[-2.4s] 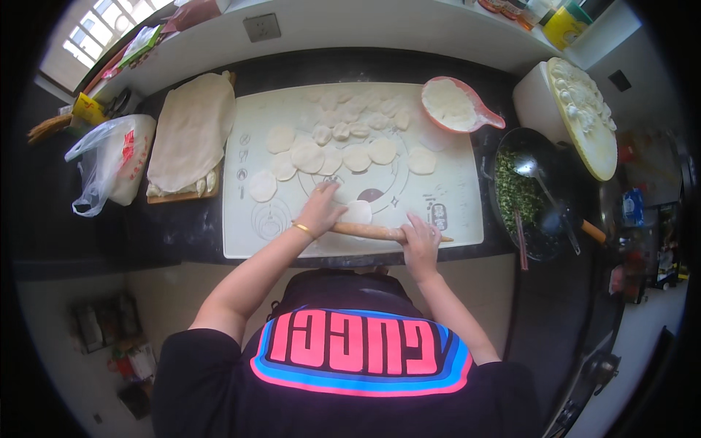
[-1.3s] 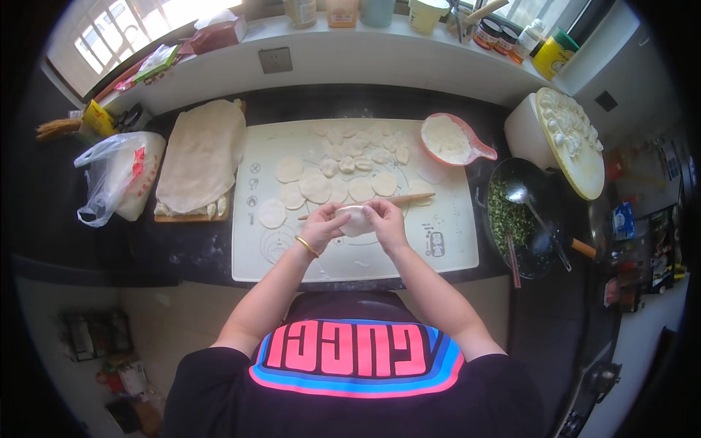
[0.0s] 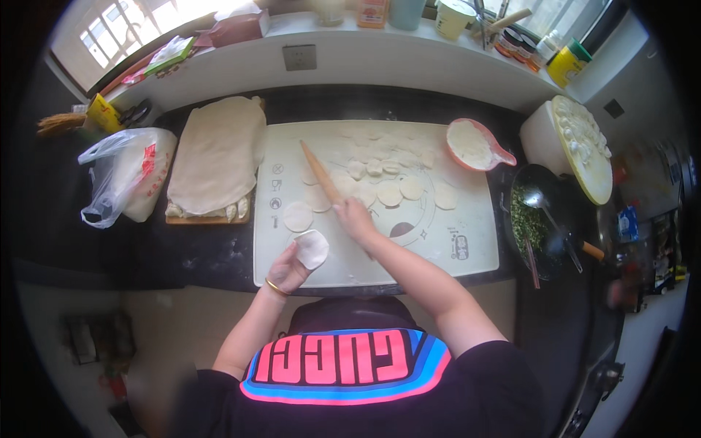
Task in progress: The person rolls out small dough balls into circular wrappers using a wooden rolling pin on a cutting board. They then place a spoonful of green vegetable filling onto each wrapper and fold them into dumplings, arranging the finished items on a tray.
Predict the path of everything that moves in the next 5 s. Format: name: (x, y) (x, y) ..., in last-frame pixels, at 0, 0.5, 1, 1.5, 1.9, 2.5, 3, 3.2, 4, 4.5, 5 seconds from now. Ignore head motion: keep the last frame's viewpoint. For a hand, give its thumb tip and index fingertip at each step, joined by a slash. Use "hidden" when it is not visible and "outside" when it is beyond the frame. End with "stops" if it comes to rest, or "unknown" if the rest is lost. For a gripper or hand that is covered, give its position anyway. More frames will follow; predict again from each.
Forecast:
wooden rolling pin: (333, 195) (272, 189) stops
round dumpling wrapper: (311, 249) (270, 234) (327, 237) (337, 250) (353, 250) (387, 239) (467, 235) (487, 236) (489, 239) (491, 238) (501, 224)
pair of brown chopsticks: (532, 264) (532, 264) (532, 264) (532, 264) (532, 264) (532, 264) (532, 265) (528, 262) (560, 245) (545, 240) (544, 237)
left hand: (293, 240)/(311, 233) (255, 230)/(266, 221) (310, 228)/(325, 223) (324, 235)/(341, 234) (341, 235)/(359, 234) (377, 223)/(393, 221) (459, 220)/(471, 219) (479, 221)/(489, 223) (482, 225)/(493, 225) (485, 223)/(495, 222) (492, 207)/(505, 208)
right hand: (334, 208)/(345, 208) (381, 158)/(383, 151) (459, 150)/(458, 149) (386, 237)/(399, 208) (376, 243)/(391, 213) (424, 237)/(431, 220) (536, 247)/(531, 243) (529, 260)/(530, 258) (561, 239)/(557, 240) (548, 233)/(545, 235) (551, 232)/(548, 234)

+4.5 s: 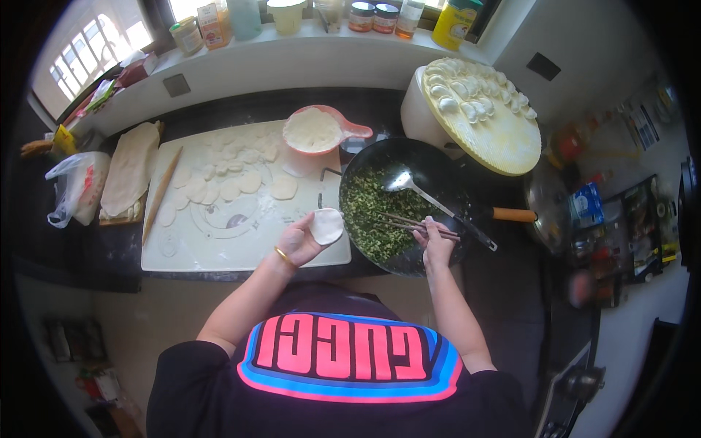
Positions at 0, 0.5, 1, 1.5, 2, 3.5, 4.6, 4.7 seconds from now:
round dumpling wrapper: (325, 226) (333, 209) (368, 196) (372, 202) (358, 206) (359, 212) (347, 208) (354, 208)
pair of brown chopsticks: (423, 227) (422, 223) (425, 222) (437, 219) (433, 211) (432, 225) stops
left hand: (310, 209)/(332, 208) (315, 190)/(339, 190) (348, 173)/(376, 174) (352, 176)/(379, 185) (337, 178)/(366, 190) (340, 183)/(368, 194) (329, 181)/(357, 192) (333, 180)/(362, 192)
right hand: (429, 218)/(427, 221) (437, 217)/(433, 220) (440, 230)/(438, 227) (468, 217)/(462, 217) (469, 207)/(463, 210) (461, 232)/(454, 231) (457, 222)/(452, 222) (460, 223)/(455, 223)

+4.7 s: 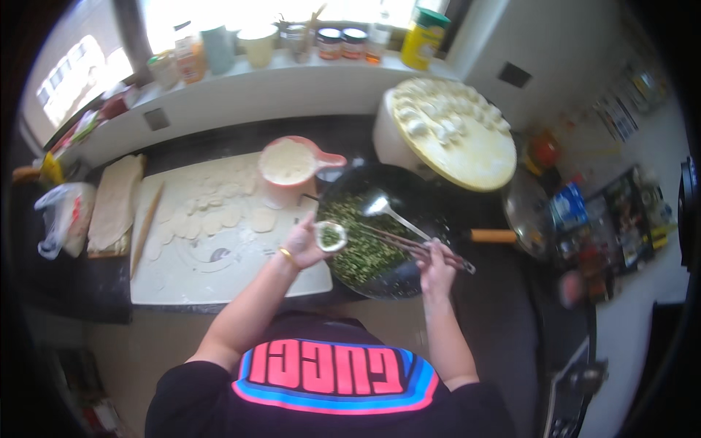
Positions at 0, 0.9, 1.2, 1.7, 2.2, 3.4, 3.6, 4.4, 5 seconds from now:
round dumpling wrapper: (331, 237) (346, 230) (346, 231) (348, 233) (345, 238) (342, 238) (346, 242) stops
left hand: (309, 211)/(337, 221) (326, 201)/(358, 212) (325, 202)/(357, 212) (328, 203)/(360, 217) (326, 208)/(358, 219) (326, 209)/(356, 222) (329, 211)/(360, 227) stops
right hand: (436, 243)/(431, 243) (449, 229)/(441, 233) (445, 227)/(437, 231) (440, 227)/(433, 232) (452, 226)/(444, 230) (452, 239)/(443, 242) (439, 234)/(432, 238) (433, 231)/(426, 237) (439, 229)/(432, 236)

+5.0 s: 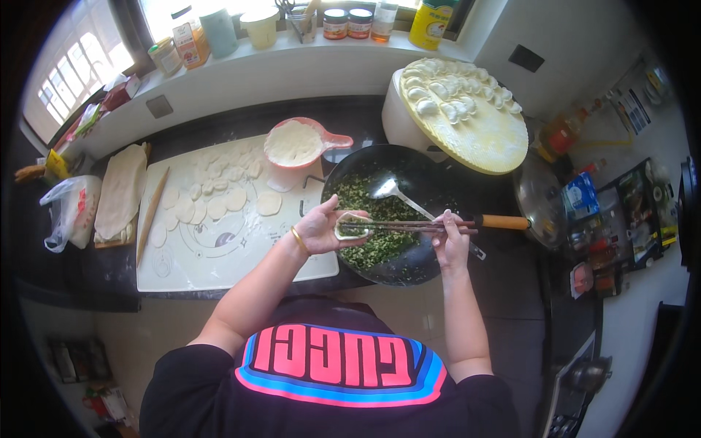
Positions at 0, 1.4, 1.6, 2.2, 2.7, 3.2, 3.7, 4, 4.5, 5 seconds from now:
pair of brown chopsticks: (412, 226) hidden hidden (375, 266) stops
left hand: (335, 194)/(367, 213) (343, 239)/(353, 222) (341, 236)/(352, 220) (363, 223)/(369, 209) (361, 227)/(361, 211) (368, 235)/(366, 217) (369, 238)/(369, 219) (369, 238)/(370, 218) (362, 233)/(361, 218) (363, 232)/(362, 215)
right hand: (450, 213)/(443, 220) (351, 236)/(355, 228) (353, 235)/(357, 214) (371, 222)/(373, 215) (389, 227)/(389, 212) (385, 230)/(387, 225) (383, 228)/(382, 224) (380, 228)/(382, 226) (382, 233)/(381, 217) (378, 221)/(378, 218)

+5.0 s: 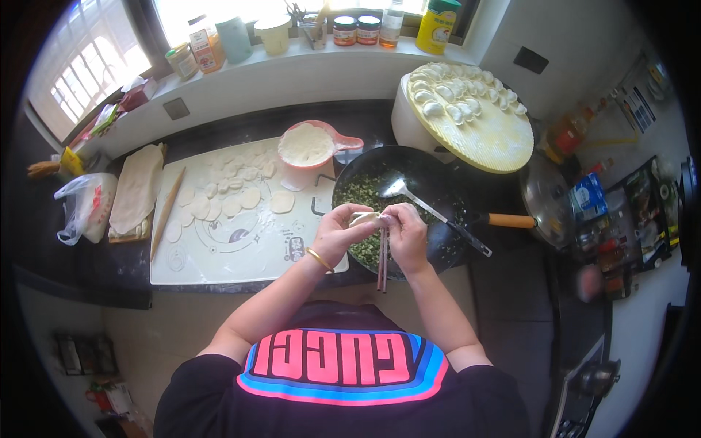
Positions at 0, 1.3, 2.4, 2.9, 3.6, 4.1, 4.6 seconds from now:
round dumpling wrapper: (367, 219) (364, 203) (367, 209) (371, 215) (371, 222) stops
left hand: (371, 226)/(370, 210) (372, 218)/(372, 197) (372, 225)/(377, 206) (374, 230)/(379, 215) (378, 233)/(381, 220) (375, 230)/(364, 191) (372, 231)/(364, 192)
right hand: (386, 216)/(385, 213) (379, 205)/(378, 199) (380, 204)/(375, 199) (381, 210)/(377, 207) (371, 211)/(372, 209) (372, 208)/(370, 204) (375, 217)/(378, 215)

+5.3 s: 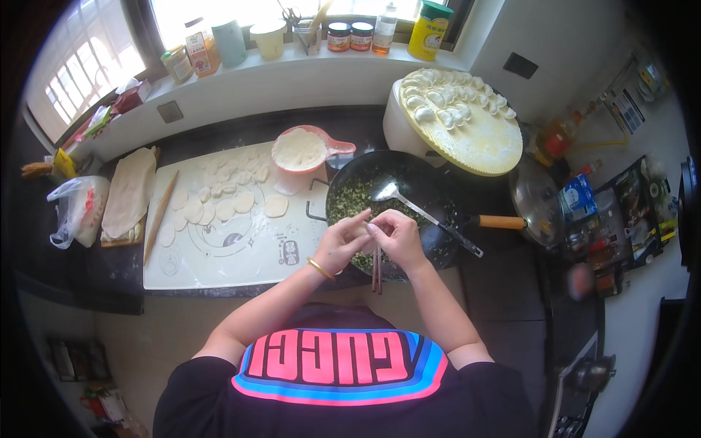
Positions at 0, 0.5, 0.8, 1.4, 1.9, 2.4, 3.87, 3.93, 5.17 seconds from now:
round dumpling wrapper: (363, 230) (362, 234) (360, 234) (356, 234) (360, 237) (365, 244) (262, 236) (264, 237) hidden
round dumpling wrapper: (276, 206) (276, 206) (276, 206) (276, 206) (276, 206) (276, 206) (276, 206) (276, 206) (276, 221)
left hand: (368, 240)/(368, 210) (371, 243)/(371, 219) (370, 243)/(369, 216) (369, 242)/(369, 217) (373, 247)/(376, 222) (377, 250)/(379, 222) (267, 242)/(268, 237) (269, 242)/(270, 236) (271, 218)/(270, 202)
right hand: (371, 226)/(373, 224) (370, 228)/(371, 226) (372, 229)/(374, 229) (376, 234)/(378, 233) (381, 233)/(381, 231) (381, 232)/(382, 230) (285, 245)/(284, 224) (283, 239)/(282, 215) (280, 217)/(279, 211)

